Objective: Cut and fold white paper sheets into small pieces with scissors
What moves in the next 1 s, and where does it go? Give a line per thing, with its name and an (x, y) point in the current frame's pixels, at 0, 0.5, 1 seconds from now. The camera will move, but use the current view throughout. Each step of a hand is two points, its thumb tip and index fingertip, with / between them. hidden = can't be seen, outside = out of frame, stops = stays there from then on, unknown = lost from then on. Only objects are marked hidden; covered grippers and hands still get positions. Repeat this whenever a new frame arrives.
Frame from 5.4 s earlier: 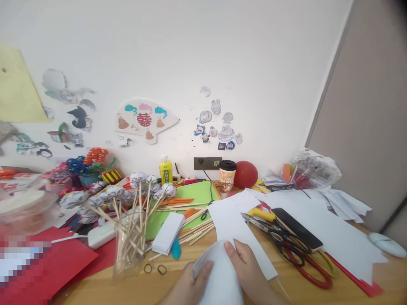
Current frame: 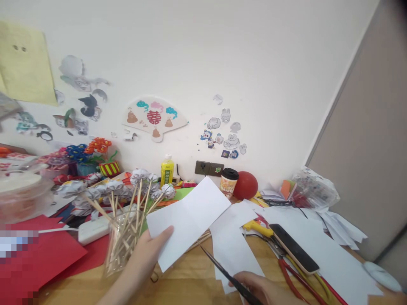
stack of white paper sheets: (188, 222) (196, 231) (198, 233)
left hand: (176, 228)/(173, 226) (180, 232)/(179, 233) (180, 236)/(173, 235)

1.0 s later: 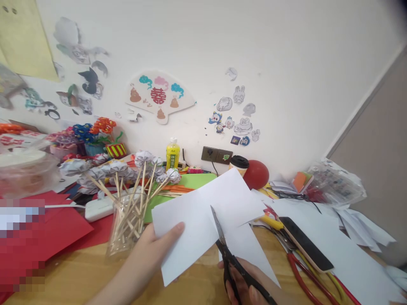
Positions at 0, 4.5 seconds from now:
stack of white paper sheets: (202, 222) (203, 252)
black-handled scissors: (227, 255) (236, 270)
left hand: (183, 224)/(176, 222) (201, 245)/(198, 242)
right hand: (248, 281)/(219, 268) (241, 282)/(233, 301)

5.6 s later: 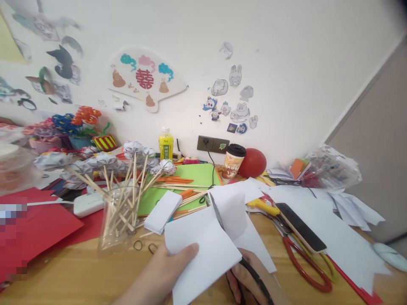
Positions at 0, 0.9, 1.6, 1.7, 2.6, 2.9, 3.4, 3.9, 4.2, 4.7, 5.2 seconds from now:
stack of white paper sheets: (203, 252) (208, 258) (188, 229) (183, 221) (179, 218) (179, 218) (178, 219) (179, 217) (180, 220) (199, 237) (204, 251)
black-handled scissors: (240, 264) (243, 274) (260, 218) (262, 216) (266, 222) stops
small white paper pieces: (230, 212) (230, 212) (230, 212) (230, 212) (231, 215) (227, 215) (229, 221) (231, 224) (226, 239) (221, 255) hidden
left hand: (205, 244)/(198, 244) (210, 248)/(207, 254) (189, 224)/(185, 222) (182, 216)/(178, 215) (178, 215)/(177, 211) (176, 214)/(177, 210) (176, 214)/(178, 210) (178, 215)/(178, 211) (179, 214)/(179, 210) (197, 239)/(202, 229) unknown
right hand: (230, 261)/(236, 292) (217, 263)/(232, 287) (258, 231)/(258, 219) (268, 229)/(266, 219) (208, 228)/(216, 220) (218, 218)/(216, 210) (213, 219)/(215, 216) (208, 220)/(212, 217) (228, 209)/(225, 205) (215, 239)/(217, 210) (209, 249)/(202, 246)

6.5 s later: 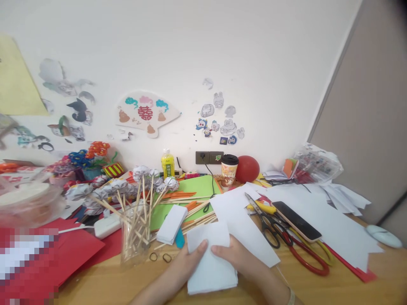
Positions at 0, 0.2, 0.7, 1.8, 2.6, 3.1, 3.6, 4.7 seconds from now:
stack of white paper sheets: (211, 258) (213, 263) (214, 273) (207, 229) (204, 235) (208, 247) (207, 255) (206, 233)
left hand: (207, 241)/(207, 239) (201, 238)/(217, 248) (216, 285)/(227, 267) (198, 235)/(194, 212) (197, 227)/(191, 214) (207, 247)/(216, 237) (208, 247)/(209, 240) (202, 241)/(202, 226)
right hand: (213, 249)/(203, 237) (214, 251)/(204, 238) (215, 252)/(215, 251) (222, 232)/(215, 212) (214, 232)/(210, 228) (209, 247)/(203, 240) (210, 248)/(204, 237) (216, 236)/(213, 227)

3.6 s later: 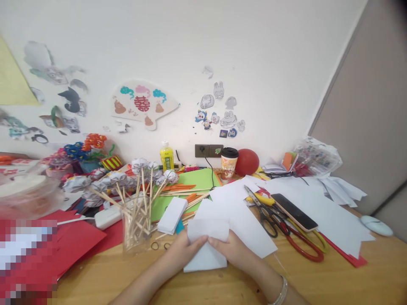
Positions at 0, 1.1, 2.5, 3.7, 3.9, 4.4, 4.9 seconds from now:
stack of white paper sheets: (207, 244) (206, 224) (210, 237) (212, 235) (209, 233) (211, 231) (213, 233)
left hand: (208, 237)/(209, 230) (202, 231)/(201, 217) unknown
right hand: (210, 238)/(203, 227) (216, 227)/(213, 218) (216, 239)/(211, 236) (217, 235)/(204, 230) (219, 240)/(207, 225) (217, 225)/(208, 225) (218, 223)/(212, 228)

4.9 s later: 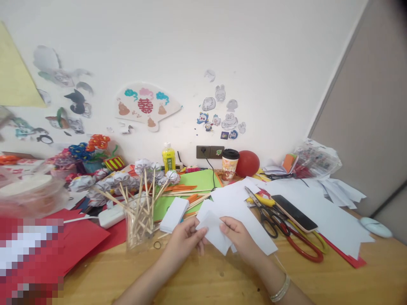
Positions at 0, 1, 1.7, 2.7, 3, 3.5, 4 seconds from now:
stack of white paper sheets: (214, 232) (216, 248) (206, 229) (208, 229) (210, 223) (211, 228) (211, 220)
left hand: (209, 228)/(202, 235) (206, 225)/(202, 239) (190, 210)/(198, 226) (212, 241)/(208, 229) (203, 232)/(206, 235) (204, 233)/(204, 244) (207, 226)/(202, 237)
right hand: (220, 223)/(213, 228) (215, 235)/(227, 247) (220, 222)/(214, 235) (210, 234)/(213, 240) (220, 226)/(218, 233) (218, 237)/(216, 236) (230, 219)/(225, 220)

